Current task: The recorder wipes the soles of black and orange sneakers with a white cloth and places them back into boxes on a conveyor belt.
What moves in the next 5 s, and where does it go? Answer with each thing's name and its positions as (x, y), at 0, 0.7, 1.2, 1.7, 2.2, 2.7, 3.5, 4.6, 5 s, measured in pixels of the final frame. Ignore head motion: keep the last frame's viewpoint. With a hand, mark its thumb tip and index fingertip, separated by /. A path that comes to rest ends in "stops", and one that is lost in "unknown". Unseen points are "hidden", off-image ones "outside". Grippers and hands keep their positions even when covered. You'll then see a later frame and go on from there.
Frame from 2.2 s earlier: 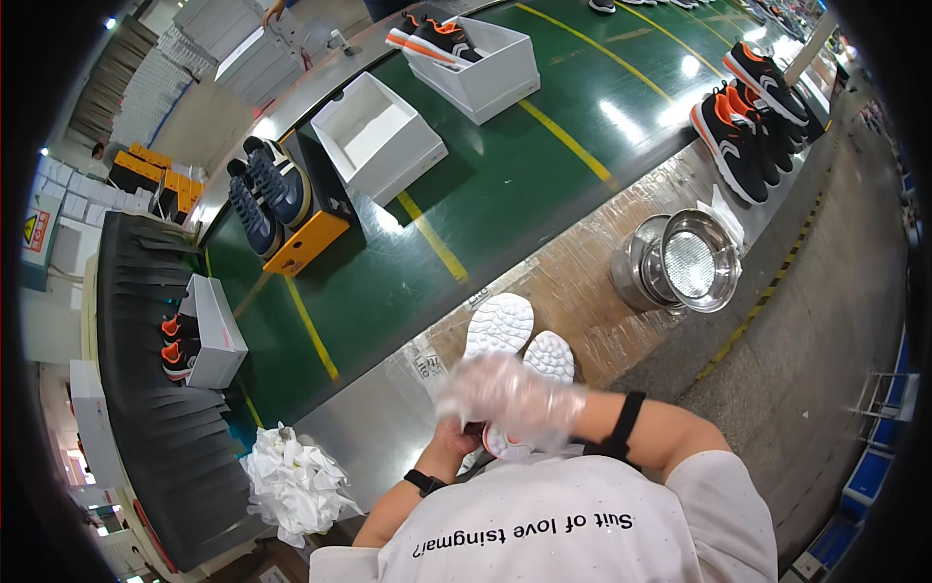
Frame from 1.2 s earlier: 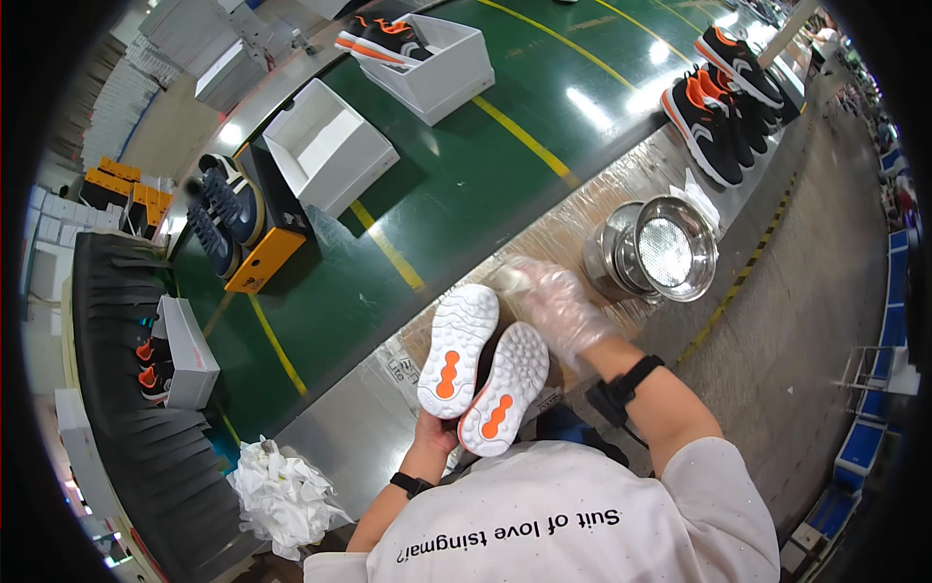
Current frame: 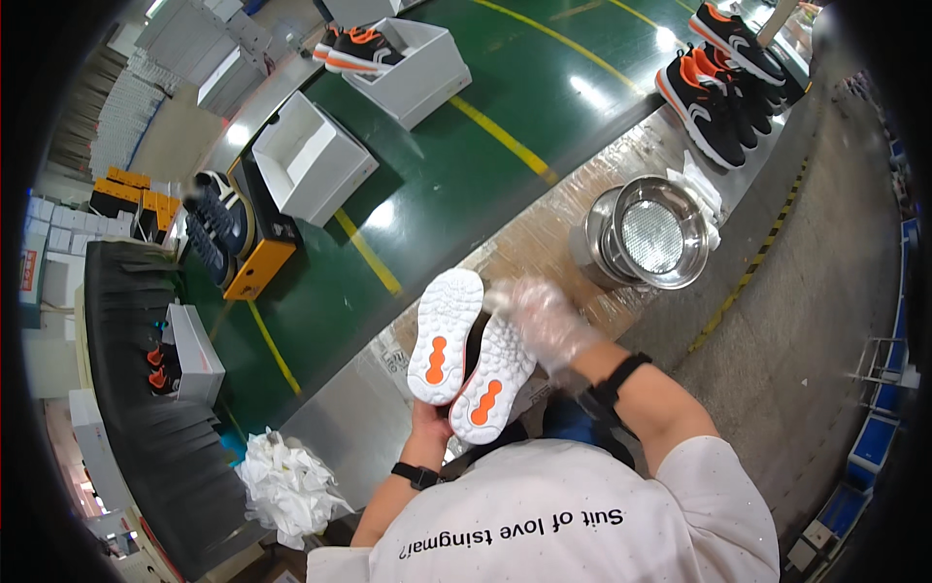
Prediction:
white wiping cloth: (499, 299) (509, 290) (477, 386) (396, 228) (410, 335) (422, 251) (518, 201) (500, 223) (502, 196)
pair of black and orange sneakers: (469, 357) (473, 354) (423, 248) (402, 192) (488, 278) (490, 316) (420, 277) (240, 157) (251, 164)
left hand: (427, 366)/(448, 356) (431, 361)/(450, 348) (367, 273)/(407, 247) (351, 210)/(375, 185) (432, 293)/(453, 287) (443, 304)/(470, 304) (372, 288)/(388, 272) (229, 188)/(220, 170) (287, 77)/(289, 56)
right hand: (498, 304)/(490, 310) (518, 304)/(506, 292) (511, 395)/(477, 386) (421, 247)/(382, 218) (446, 340)/(407, 321) (454, 275)/(427, 260) (520, 186)/(519, 178) (497, 214)/(499, 201) (501, 186)/(508, 175)

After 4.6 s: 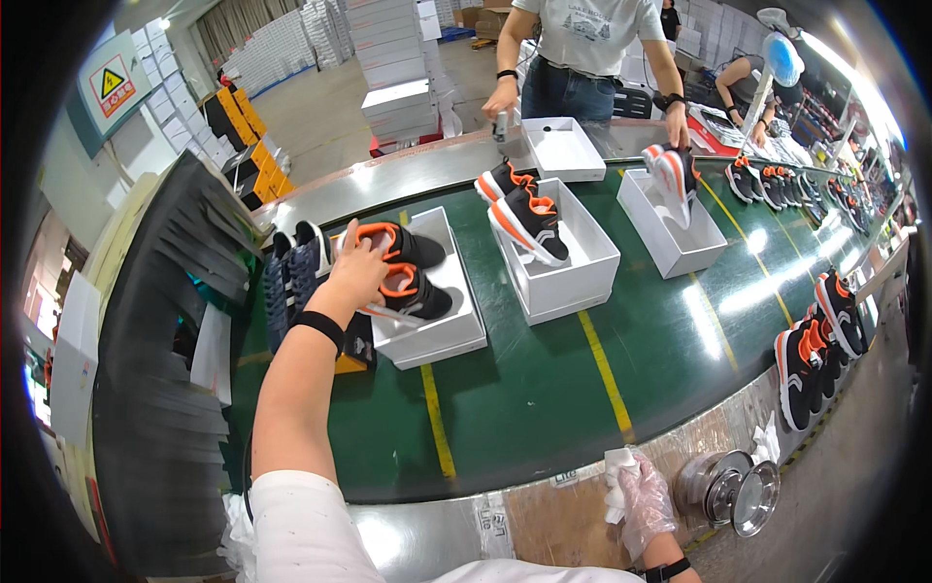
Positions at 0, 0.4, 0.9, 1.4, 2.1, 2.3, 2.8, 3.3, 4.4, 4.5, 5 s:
white wiping cloth: (617, 481) (634, 464) (647, 443) (655, 443) (674, 471) (694, 488) (657, 499) (595, 536) (591, 577) (614, 566) (687, 490)
pair of black and orange sneakers: (399, 271) (396, 290) stops
pair of black and orange sneakers: (523, 213) (523, 213) (537, 229) (515, 243) (596, 417) (598, 515) (584, 528) (599, 525) (628, 498) (626, 499) (613, 497)
left hand: (377, 305)/(374, 276) (488, 223)/(499, 198) (537, 216)/(524, 197) (497, 267)/(487, 241) (556, 379)/(568, 395) (564, 502)/(584, 503) (553, 523)/(571, 519) (564, 526)/(576, 522) (591, 510)/(603, 504) (592, 507)/(607, 499) (587, 500)/(597, 494)
right hand: (620, 475)/(624, 459) (638, 458)/(645, 442) (653, 442)/(652, 434) (662, 432)/(659, 427) (689, 467)/(685, 457) (702, 492)/(707, 471) (655, 517)/(652, 506) (615, 534)/(607, 526) (611, 573)/(590, 570) (635, 566)/(621, 560) (690, 497)/(685, 487)

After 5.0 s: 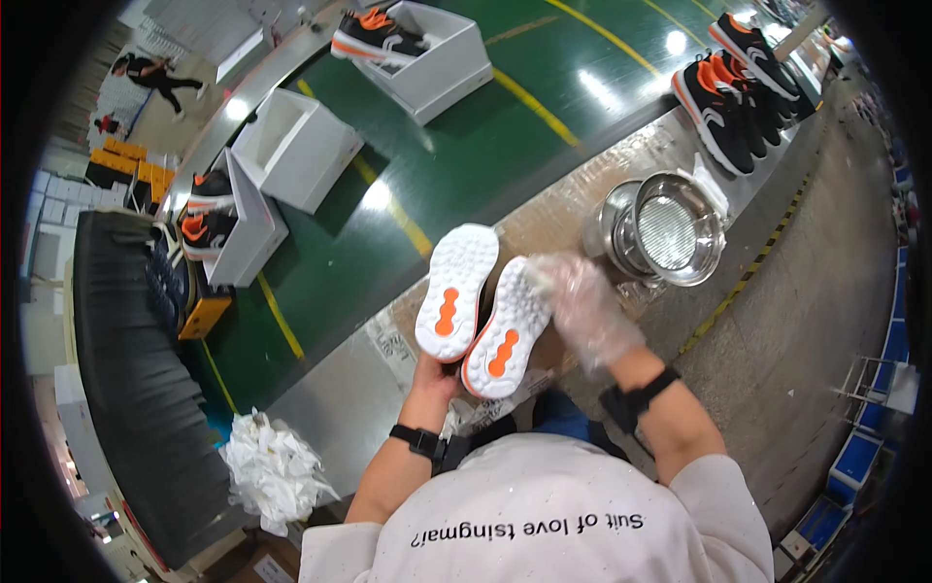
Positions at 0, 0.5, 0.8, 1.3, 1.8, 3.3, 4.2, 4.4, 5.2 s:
white wiping cloth: (537, 275) (524, 244) (560, 284) (532, 275) (529, 260) (667, 201) (546, 310) (582, 261) (575, 238)
pair of black and orange sneakers: (482, 309) (478, 306) (335, 246) (243, 153) (249, 168) stops
pair of black and orange sneakers: (379, 36) (379, 36) (379, 36) (379, 36) (379, 36) (517, 277) (510, 308) (509, 309) (521, 307)
left hand: (443, 320)/(460, 311) (435, 316)/(457, 311) (295, 245)/(318, 269) (253, 176)/(234, 166) (311, 76)/(312, 53) (454, 269)/(480, 266) (459, 313)/(490, 306) (459, 317)/(489, 311) (469, 316)/(494, 308)
right hand: (547, 284)/(534, 273) (533, 255)/(519, 242) (554, 272)/(551, 247) (527, 269)/(529, 244) (527, 255)/(534, 237) (675, 225)/(666, 196) (562, 331)/(545, 319) (576, 275)/(574, 255) (582, 257)/(568, 233)

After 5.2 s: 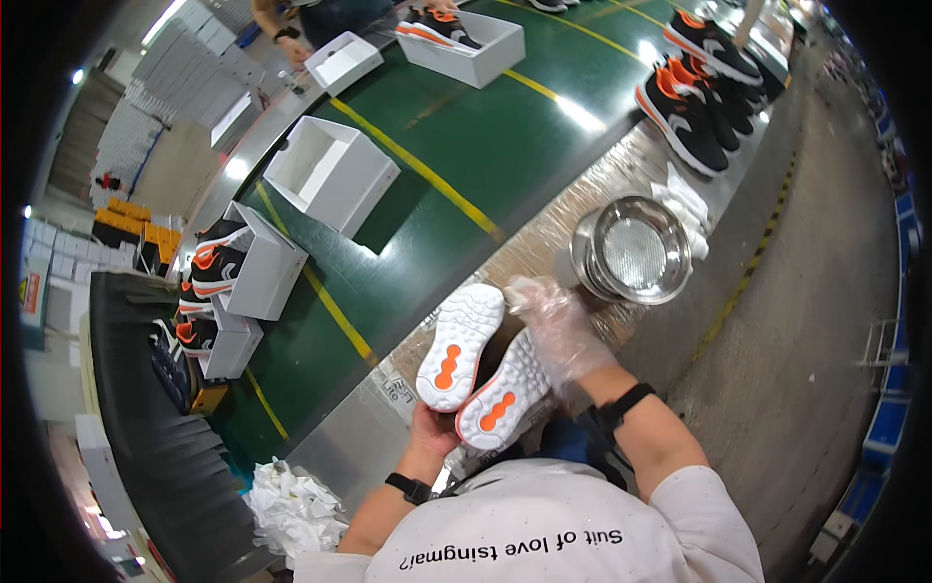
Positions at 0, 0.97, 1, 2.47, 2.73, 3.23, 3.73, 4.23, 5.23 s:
white wiping cloth: (518, 296) (451, 275) (438, 287) (458, 306) (505, 322) (548, 280) (518, 295) (499, 277) (534, 277)
pair of black and orange sneakers: (482, 367) (501, 367) (500, 365) (491, 328) (497, 317) (488, 313) (247, 189) (294, 203) (252, 214)
left hand: (431, 381)/(456, 370) (450, 371)/(467, 362) (451, 365)/(468, 356) (442, 349)/(464, 338) (445, 334)/(469, 327) (425, 306)/(447, 304) (260, 210)/(244, 200) (287, 224)/(280, 206) (349, 147)/(349, 123)
right hand: (529, 314)/(510, 293) (460, 291)/(446, 280) (453, 301)/(435, 290) (483, 324)/(463, 318) (519, 345)/(507, 330) (553, 297)/(541, 277) (523, 284)/(517, 267) (505, 268)/(498, 254) (547, 255)/(527, 263)

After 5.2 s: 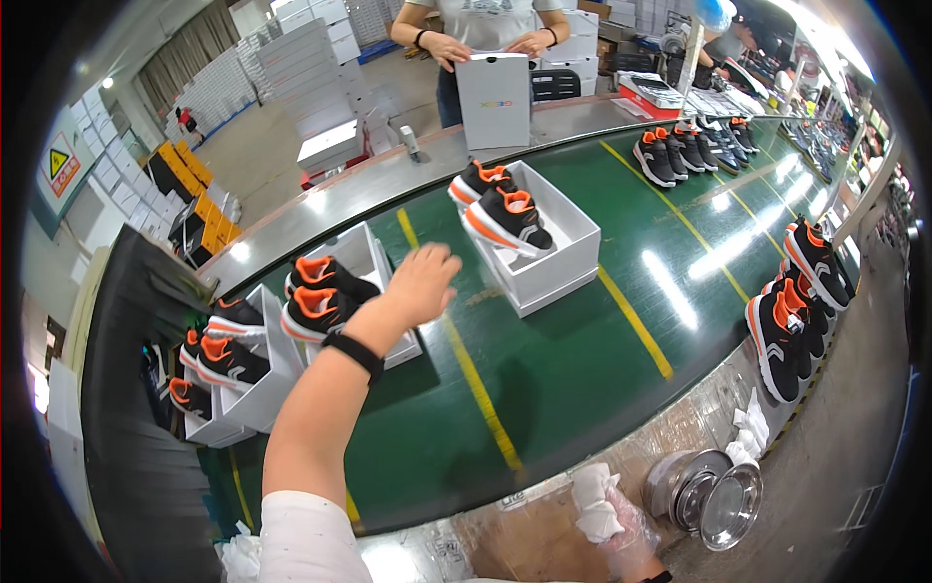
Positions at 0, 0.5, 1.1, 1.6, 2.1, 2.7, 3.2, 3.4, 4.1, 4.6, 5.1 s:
white wiping cloth: (594, 503) (596, 509) (596, 511) (584, 508) (752, 474) (568, 580) (556, 558) (565, 539) (556, 562) (574, 566) (547, 491)
pair of black and orange sneakers: (499, 208) (502, 221) (492, 234) (473, 276) (542, 528) (525, 535) (525, 539) (528, 537) (552, 524) (565, 522) (546, 538)
left hand: (447, 298)/(456, 268) (488, 236)/(474, 204) (479, 253)/(452, 221) (452, 270)/(412, 281) (493, 518)/(522, 516) (478, 534)/(511, 529) (481, 536)/(508, 531) (486, 535)/(511, 529) (506, 526)/(527, 514) (523, 527)/(546, 520) (522, 522)/(541, 518)
right hand: (614, 486)/(592, 486) (594, 458)/(572, 456) (598, 461)/(577, 458) (595, 503)/(577, 493) (753, 491)/(773, 461) outside (559, 568)/(549, 566) (570, 549)/(558, 548) (559, 581)/(552, 569) outside/(570, 580) (553, 530)/(551, 501)

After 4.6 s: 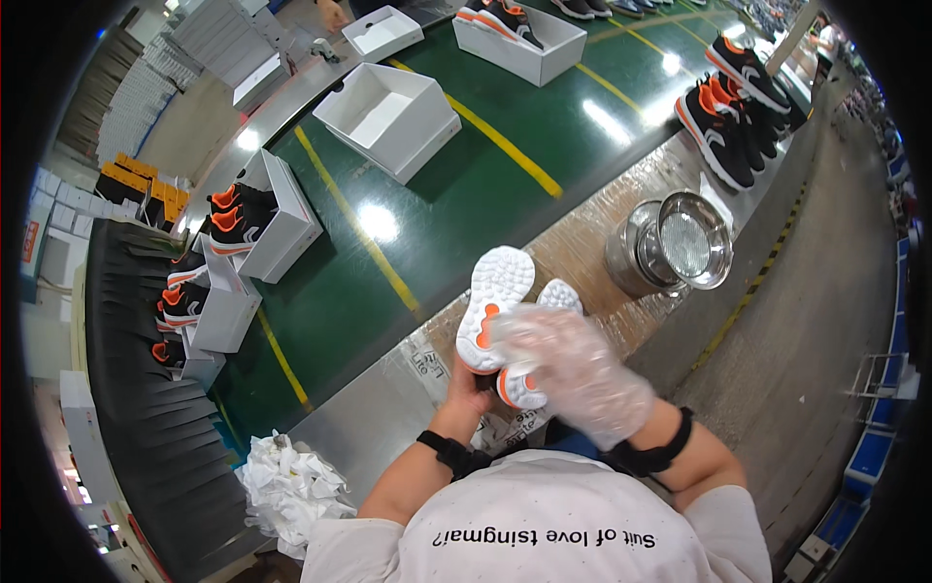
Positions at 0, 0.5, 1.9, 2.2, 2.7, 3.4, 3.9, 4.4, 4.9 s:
white wiping cloth: (505, 337) (467, 271) (519, 244) (454, 329) (560, 265) (546, 261) (564, 274) stops
pair of black and orange sneakers: (514, 324) (503, 349) (517, 339) (519, 320) (348, 203) (334, 198) (310, 134) (310, 159) (310, 159)
open white shoebox: (389, 120) (389, 120) (389, 120) (389, 120) (389, 120) (389, 120) (389, 120) (360, 145) (325, 176)
left hand: (472, 338)/(496, 329) (472, 334)/(494, 330) (474, 341)/(491, 336) (468, 330)/(487, 328) (281, 225)/(318, 213) (270, 210)/(301, 201) (320, 158)/(298, 147) (384, 172)/(373, 140) (332, 207)/(333, 180)
right hand: (528, 375)/(501, 352) (488, 316)/(473, 280) (522, 261)/(509, 250) (478, 332)/(458, 323) (567, 245)/(564, 234) (553, 238)/(545, 229) (569, 253)/(568, 244) stops

